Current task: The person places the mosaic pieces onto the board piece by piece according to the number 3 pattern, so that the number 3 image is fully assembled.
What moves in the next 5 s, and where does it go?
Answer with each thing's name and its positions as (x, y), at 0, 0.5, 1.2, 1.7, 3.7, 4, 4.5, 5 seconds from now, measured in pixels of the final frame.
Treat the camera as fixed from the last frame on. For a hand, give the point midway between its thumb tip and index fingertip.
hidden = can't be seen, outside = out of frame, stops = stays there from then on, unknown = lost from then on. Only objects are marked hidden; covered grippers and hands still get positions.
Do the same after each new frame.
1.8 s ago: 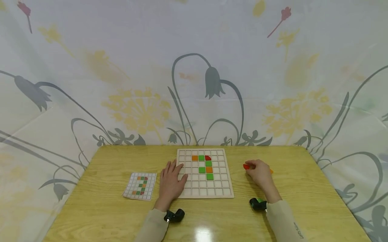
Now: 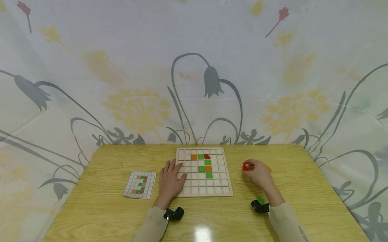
red quarter-circle mosaic piece: (245, 168) (232, 173) (215, 179) (212, 180) stops
right hand: (244, 168) (231, 172) (214, 180) (212, 181) (212, 179) (212, 180) (213, 179) (220, 174)

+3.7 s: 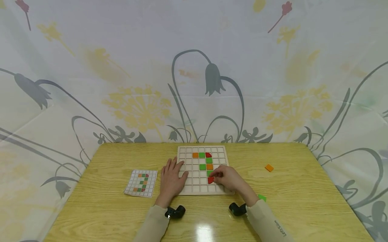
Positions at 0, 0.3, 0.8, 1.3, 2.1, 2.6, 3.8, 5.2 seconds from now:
right hand: (214, 178) (213, 178) (214, 177) (221, 173) (254, 165) (263, 174) (259, 194) (258, 197)

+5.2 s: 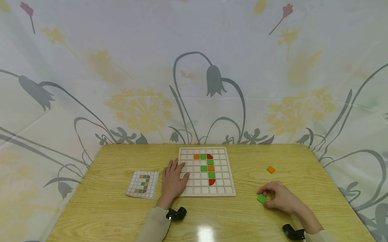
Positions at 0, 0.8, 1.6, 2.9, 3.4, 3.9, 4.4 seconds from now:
green square mosaic piece: (262, 198) (262, 196) (259, 185) (229, 175) (215, 178) (208, 180) (206, 182)
right hand: (260, 198) (262, 195) (260, 184) (231, 174) (218, 176) (210, 178) (209, 180)

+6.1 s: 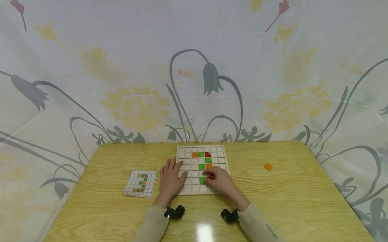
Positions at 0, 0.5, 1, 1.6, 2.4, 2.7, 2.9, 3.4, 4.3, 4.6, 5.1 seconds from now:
right hand: (205, 177) (209, 174) (220, 168) (247, 163) (273, 163) (273, 165) (273, 166) (270, 165) stops

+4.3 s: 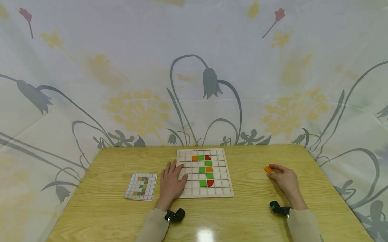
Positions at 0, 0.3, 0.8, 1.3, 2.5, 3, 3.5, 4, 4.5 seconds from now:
orange square mosaic piece: (268, 169) (268, 169) (269, 170) (271, 169) (240, 169) (219, 174) (206, 179) (197, 183) (196, 184)
right hand: (270, 169) (270, 169) (269, 170) (269, 168) (239, 169) (219, 174) (206, 179) (198, 183) (198, 185)

